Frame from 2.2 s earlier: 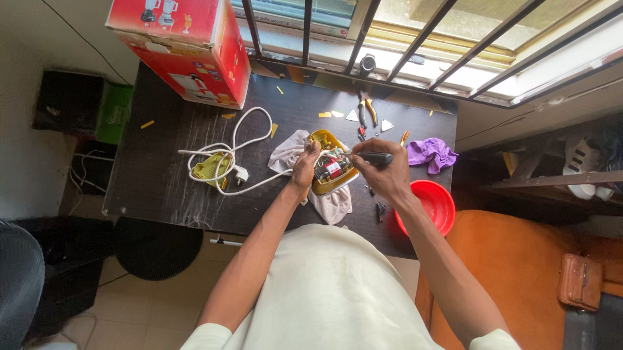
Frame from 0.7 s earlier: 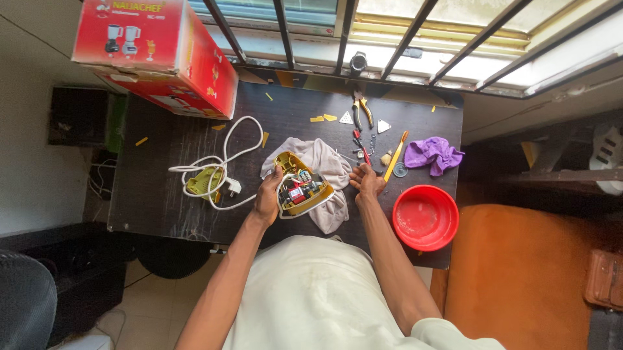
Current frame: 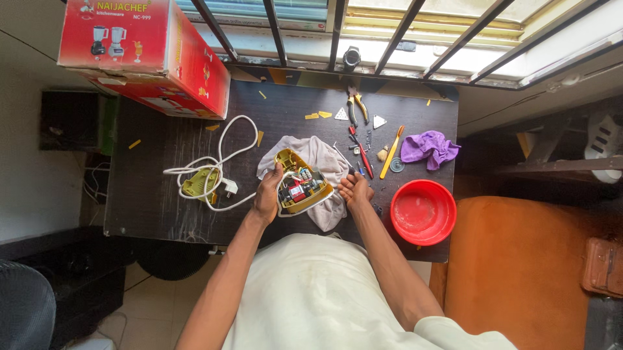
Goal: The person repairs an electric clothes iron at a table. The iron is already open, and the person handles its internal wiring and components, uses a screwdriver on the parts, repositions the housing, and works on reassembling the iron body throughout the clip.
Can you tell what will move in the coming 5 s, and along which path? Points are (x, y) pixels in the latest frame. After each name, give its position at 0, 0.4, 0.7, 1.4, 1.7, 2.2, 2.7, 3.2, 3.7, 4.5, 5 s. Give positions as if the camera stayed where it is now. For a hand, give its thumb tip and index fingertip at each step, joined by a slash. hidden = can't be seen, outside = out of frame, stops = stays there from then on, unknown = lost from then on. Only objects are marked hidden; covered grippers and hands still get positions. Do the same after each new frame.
yellow clothes iron: (302, 185) (301, 188) (298, 191) (301, 192) (302, 192) (307, 181) (316, 173) (304, 167) (294, 164) stops
black-handled screwdriver: (349, 167) (342, 153) (345, 159) (353, 173) stops
left hand: (276, 164)/(294, 166) (275, 169)/(293, 168) (272, 174)/(290, 172) (275, 174)/(293, 173) (276, 176)/(293, 173) (285, 160)/(303, 159) (299, 155)/(315, 155) (294, 161)/(287, 159) (272, 155)/(268, 156) (266, 167)/(272, 168) (244, 173)/(251, 173)
right hand: (355, 165)/(345, 171) (339, 147)/(344, 148) (334, 139)/(342, 144) (347, 125)/(351, 128) (341, 115)/(345, 115) (333, 168)/(335, 153) (319, 185)/(324, 149) (293, 193)/(308, 161) (286, 186)/(303, 159) (279, 184)/(297, 159) (277, 188)/(299, 162)

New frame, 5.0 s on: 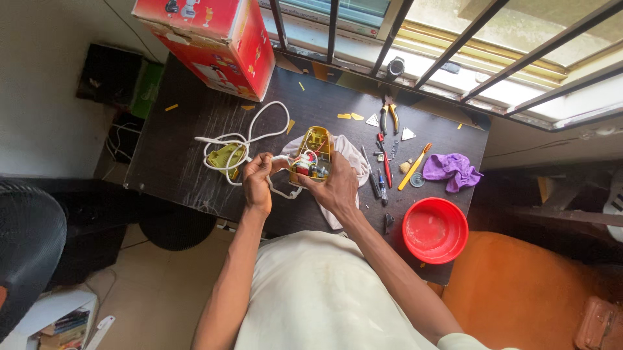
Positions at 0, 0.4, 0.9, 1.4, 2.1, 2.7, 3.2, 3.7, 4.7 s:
yellow clothes iron: (313, 157) (308, 161) (309, 165) (314, 164) (315, 167) (327, 158) (329, 159) (324, 162) (339, 162)
left hand: (267, 157)/(274, 158) (312, 183)/(292, 157) (309, 174)/(297, 160) (308, 189)/(310, 175) (296, 183)/(296, 169) (311, 175)/(312, 160) (312, 165)/(307, 155) (298, 173)/(299, 167) (325, 170)/(323, 164)
right hand: (297, 177)/(323, 157) (309, 179)/(323, 157) (295, 186)/(319, 167) (307, 184)/(325, 166) (297, 187)/(321, 172) (314, 177)/(330, 163) (309, 176)/(330, 167) (299, 184)/(329, 170) (347, 172)/(341, 170)

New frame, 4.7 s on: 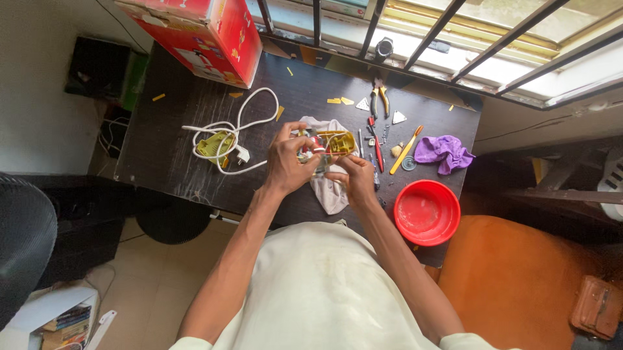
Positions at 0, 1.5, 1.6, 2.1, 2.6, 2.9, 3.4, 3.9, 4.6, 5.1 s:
yellow clothes iron: (330, 148) (341, 170) (341, 170) (344, 173) (347, 170) (347, 169) (345, 163) (341, 163) (340, 165) (329, 160)
left hand: (316, 156)/(313, 149) (327, 184)/(329, 166) (327, 183)/(332, 161) (338, 181)/(341, 180) (339, 182)/(340, 174) (345, 177)/(344, 164) (342, 162)/(336, 158) (336, 158)/(331, 154) (340, 159)/(340, 150) (320, 178)/(318, 132)
right hand: (339, 158)/(332, 156) (344, 187)/(360, 160) (342, 188)/(358, 161) (343, 192)/(359, 165) (345, 189)/(362, 163) (343, 187)/(361, 160) (339, 180)/(357, 154) (337, 179)/(354, 153) stops

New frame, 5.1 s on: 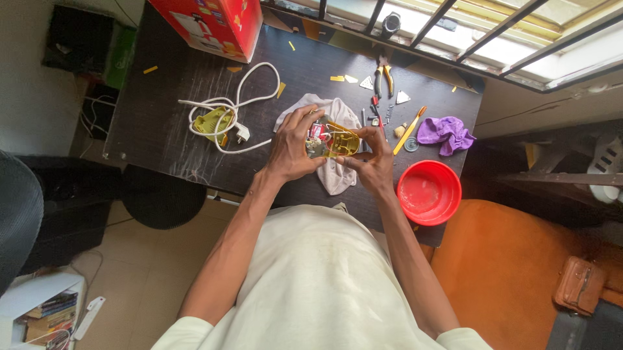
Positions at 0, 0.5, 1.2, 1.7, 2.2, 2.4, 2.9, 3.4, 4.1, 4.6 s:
yellow clothes iron: (332, 140) (333, 148) (332, 151) (329, 151) (331, 149) (331, 147) (333, 143) (327, 143) (332, 146) (336, 159)
left hand: (323, 158)/(322, 111) (323, 166)/(329, 124) (323, 167)/(327, 127) (322, 167)/(325, 128) (322, 165)/(326, 125) (322, 162)/(326, 124) (327, 160)/(328, 122) (323, 160)/(320, 120) (325, 164)/(324, 124) (328, 176)/(328, 140)
right hand: (336, 159)/(354, 135) (351, 158)/(359, 145) (361, 159)/(355, 140) (357, 160)/(353, 144) (358, 156)/(358, 147) (356, 152)/(358, 143) (361, 143)/(361, 136) (356, 148)/(355, 135) (358, 149)/(359, 135) (374, 137)/(357, 143)

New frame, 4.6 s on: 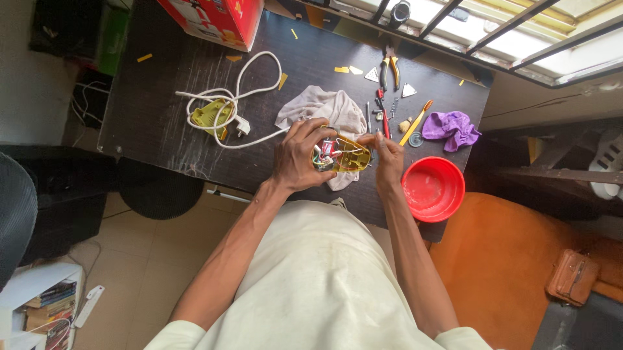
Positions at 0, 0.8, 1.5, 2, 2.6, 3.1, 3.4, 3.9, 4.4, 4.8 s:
yellow clothes iron: (340, 154) (336, 134) (336, 128) (332, 125) (328, 124) (327, 122) (318, 120) (311, 118) (308, 115) (320, 119)
left hand: (331, 172)/(332, 136) (332, 154)/(332, 112) (333, 151)/(335, 104) (317, 150)/(324, 90) (313, 153)/(323, 91) (313, 150)/(320, 89) (303, 146)/(310, 85) (294, 146)/(305, 85) (298, 144)/(301, 81) (310, 146)/(308, 85)
right hand: (379, 132)/(361, 138) (348, 137)/(344, 124) (352, 115)/(343, 123) (345, 113)/(337, 121) (346, 114)/(340, 121) (344, 112)/(335, 115) (335, 105)/(328, 109) (327, 104)/(322, 107) (323, 100)/(319, 101) (338, 105)/(329, 106)

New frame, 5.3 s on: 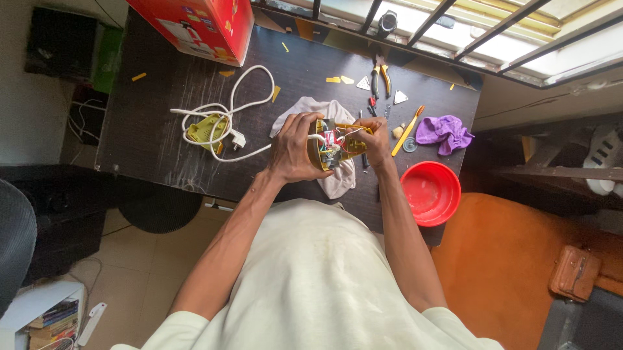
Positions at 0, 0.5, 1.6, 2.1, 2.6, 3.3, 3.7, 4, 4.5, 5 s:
yellow clothes iron: (337, 142) (332, 144) (317, 138) (325, 132) (336, 129) (324, 128) (322, 124) (321, 120) (322, 128) (327, 129)
left hand: (331, 169)/(321, 116) (324, 170)/(316, 116) (309, 165)/(304, 109) (314, 161)/(310, 103) (325, 155)/(325, 97) (312, 157)/(312, 98) (312, 150)/(310, 93) (312, 141)/(302, 83) (292, 96)/(298, 95) (309, 120)/(310, 112)
right hand: (350, 131)/(349, 137) (346, 134)/(344, 139) (337, 128)/(329, 128) (344, 122)/(337, 125) (357, 117)/(349, 120) (343, 116)/(336, 119) (337, 110)/(332, 113) (354, 92)/(333, 107) (336, 107)/(339, 111) (353, 108)/(349, 115)

